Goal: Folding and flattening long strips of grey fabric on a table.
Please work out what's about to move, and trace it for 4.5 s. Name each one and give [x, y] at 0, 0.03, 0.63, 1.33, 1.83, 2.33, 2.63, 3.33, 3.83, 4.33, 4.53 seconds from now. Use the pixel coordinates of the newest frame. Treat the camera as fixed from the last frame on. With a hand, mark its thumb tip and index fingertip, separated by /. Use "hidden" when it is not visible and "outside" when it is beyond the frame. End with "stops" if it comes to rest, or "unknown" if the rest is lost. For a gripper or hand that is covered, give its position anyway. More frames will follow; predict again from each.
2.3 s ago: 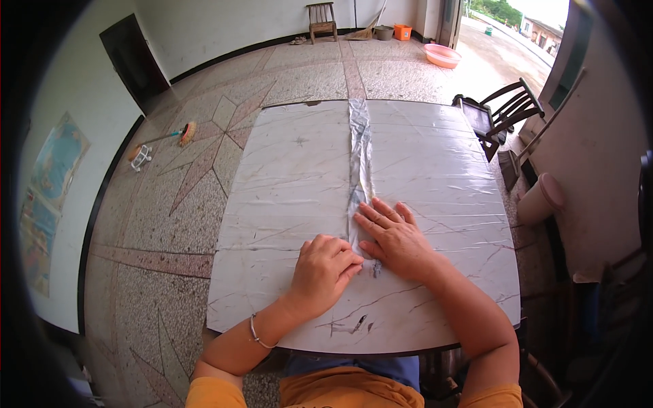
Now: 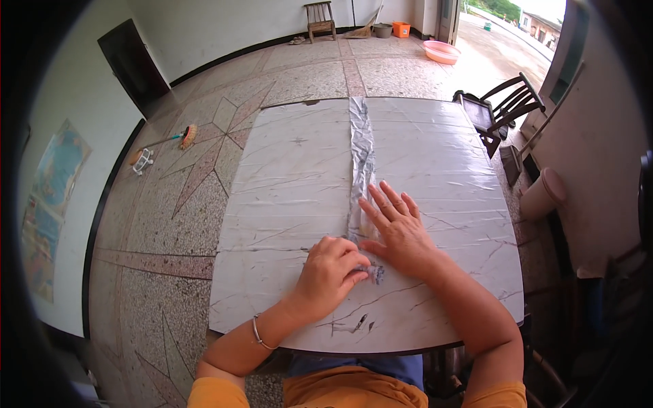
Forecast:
long grey patterned fabric strip: [373, 272] [374, 272] [371, 271] [369, 282] [371, 275] [369, 274] [372, 273] [370, 278] [374, 283] [372, 288] [377, 289]
left hand: [366, 276]/[366, 265] [366, 278]/[366, 267] [361, 275]/[364, 267] [360, 288]/[363, 275] [366, 284]/[368, 271] [365, 277]/[361, 271] [365, 281]/[364, 270] [366, 278]/[364, 270] [370, 293]/[369, 280] [364, 279]/[365, 277] [367, 295]/[371, 288]

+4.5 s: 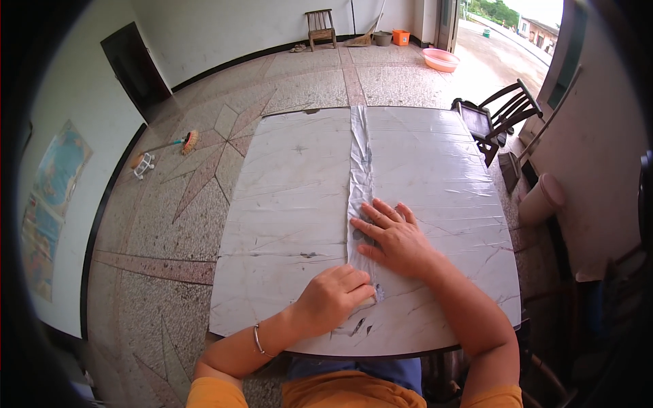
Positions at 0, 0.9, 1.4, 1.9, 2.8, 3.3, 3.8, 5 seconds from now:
long grey patterned fabric strip: [375, 293] [376, 278] [371, 288] [370, 280] [370, 284] [374, 283] stops
left hand: [365, 299]/[369, 292] [366, 286]/[366, 278] [365, 292]/[366, 282] [367, 288]/[367, 276] [366, 294]/[369, 280] [370, 284]/[367, 277] [369, 295]/[372, 280] [369, 287]/[371, 273]

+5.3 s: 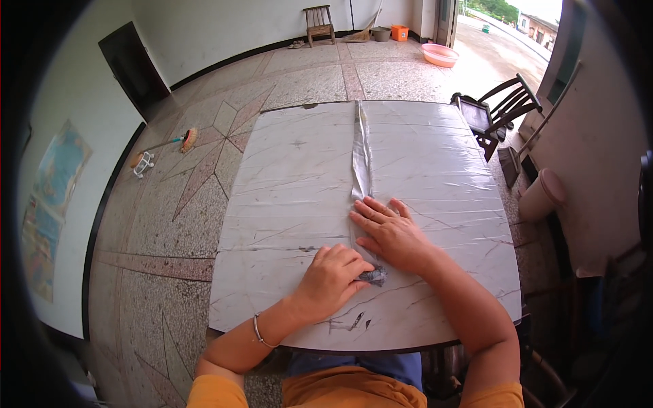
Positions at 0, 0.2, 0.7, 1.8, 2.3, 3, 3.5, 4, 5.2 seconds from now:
long grey patterned fabric strip: [373, 276] [370, 280] [351, 230] [370, 238] [366, 248] [325, 216] [324, 212] [367, 239] [377, 237]
left hand: [365, 286]/[369, 270] [362, 289]/[365, 274] [342, 241]/[353, 235] [360, 248]/[366, 238] [346, 237]/[376, 243] [282, 198]/[310, 197] [284, 198]/[313, 207] [355, 239]/[363, 244] [353, 237]/[374, 253]
right hand: [359, 240]/[354, 213] [360, 239]/[355, 214] [358, 246]/[362, 231] [362, 253]/[378, 241] [357, 264]/[369, 247] [384, 236]/[399, 236] [464, 200]/[462, 158] [358, 254]/[374, 234] [361, 250]/[373, 225]

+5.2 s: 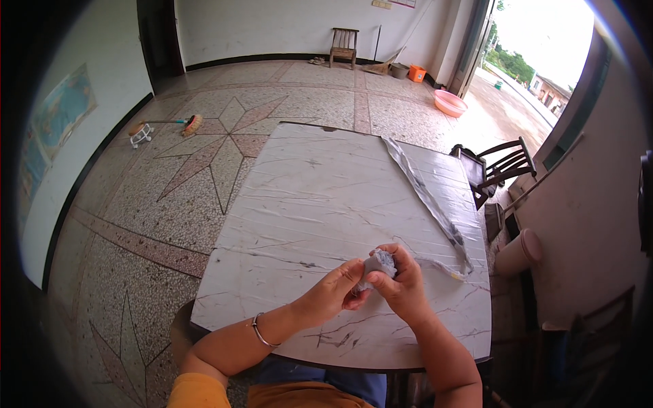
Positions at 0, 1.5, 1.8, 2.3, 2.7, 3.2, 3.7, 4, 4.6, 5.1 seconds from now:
long grey patterned fabric strip: [379, 265] [356, 254] [359, 255] [361, 271] [372, 265] [367, 280] [376, 282] [384, 271] [373, 267] [369, 280]
left hand: [358, 262]/[372, 280] [350, 254]/[351, 258] [354, 258]/[357, 260] [341, 289]/[368, 273] [361, 267]/[368, 261] [359, 262]/[374, 282] [356, 267]/[368, 297] [365, 270]/[375, 286] [356, 258]/[371, 283] [356, 263]/[376, 292]
right hand: [363, 275]/[375, 254] [376, 262]/[387, 269] [374, 268]/[383, 268] [364, 278]/[364, 267] [372, 271]/[369, 263] [364, 289]/[365, 272] [361, 297]/[363, 271] [361, 282]/[378, 271] [362, 280]/[370, 272] [363, 286]/[367, 274]

